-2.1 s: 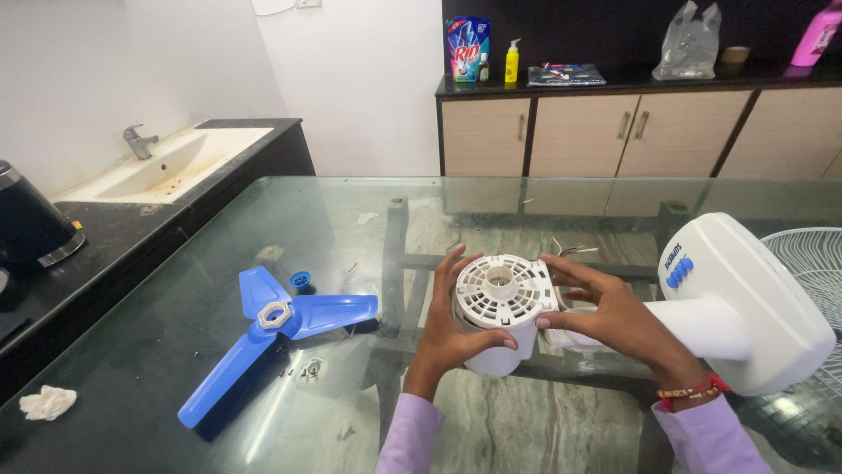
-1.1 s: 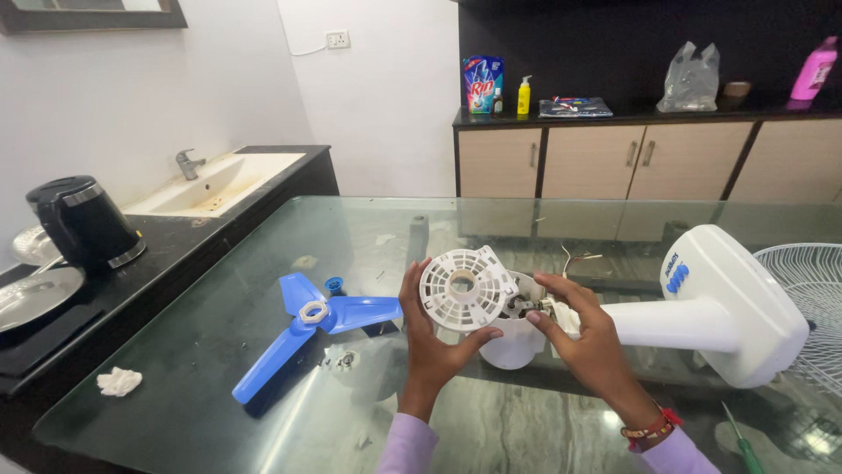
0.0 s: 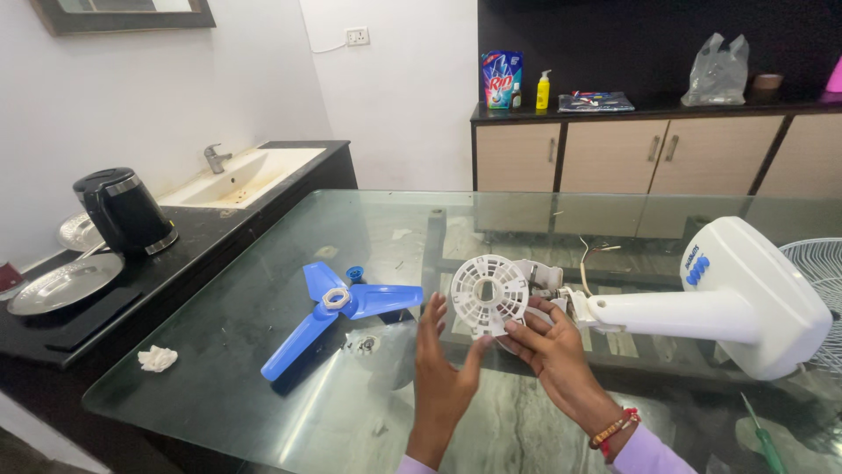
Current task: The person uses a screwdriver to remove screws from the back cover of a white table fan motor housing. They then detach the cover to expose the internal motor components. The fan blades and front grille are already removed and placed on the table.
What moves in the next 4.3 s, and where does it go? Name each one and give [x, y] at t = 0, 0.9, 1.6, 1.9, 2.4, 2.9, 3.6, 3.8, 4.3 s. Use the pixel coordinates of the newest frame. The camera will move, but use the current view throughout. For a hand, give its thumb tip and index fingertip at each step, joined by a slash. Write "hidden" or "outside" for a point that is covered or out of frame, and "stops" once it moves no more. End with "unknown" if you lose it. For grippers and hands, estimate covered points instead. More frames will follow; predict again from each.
round white slotted motor cover: [489, 295] [443, 304] [400, 275] [399, 265] stops
left hand: [485, 341]/[433, 297] [476, 329]/[401, 293] [421, 286]/[366, 258] [416, 272]/[369, 245] [413, 275]/[371, 249] [417, 279]/[374, 252] [417, 267]/[378, 241] [441, 277]/[403, 250] [517, 296]/[479, 259]
right hand: [517, 325]/[525, 302] [526, 349]/[525, 326] [574, 359]/[570, 339] [568, 365]/[564, 346] [565, 376]/[559, 362] [570, 390]/[565, 374] [591, 370]/[584, 353] [596, 354]/[589, 334] [610, 334]/[607, 315]

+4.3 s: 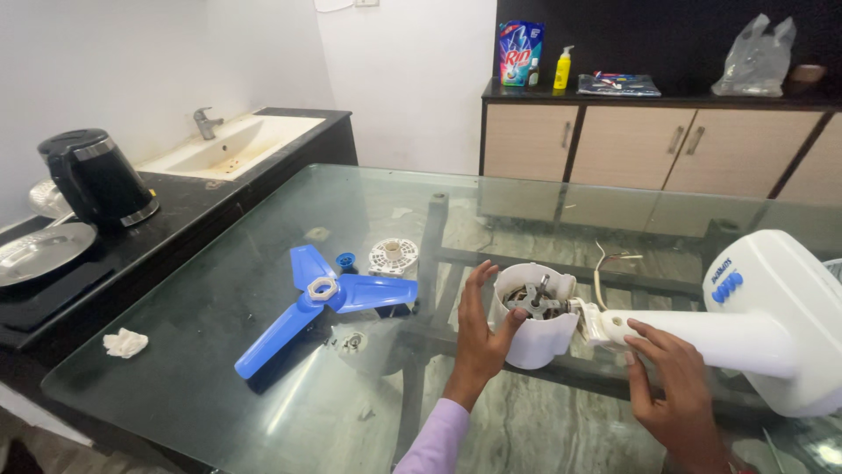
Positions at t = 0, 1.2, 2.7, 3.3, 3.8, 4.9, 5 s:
left hand: [528, 308]/[487, 262] [561, 356]/[502, 285] [547, 355]/[503, 274] [544, 353]/[519, 284] [542, 351]/[518, 281] [541, 356]/[512, 275] [532, 343]/[507, 273]
right hand: [631, 359]/[630, 338] [666, 357]/[670, 318] [631, 368]/[640, 304] [626, 355]/[636, 306] [630, 351]/[640, 302] [623, 360]/[636, 304] [626, 358]/[637, 303]

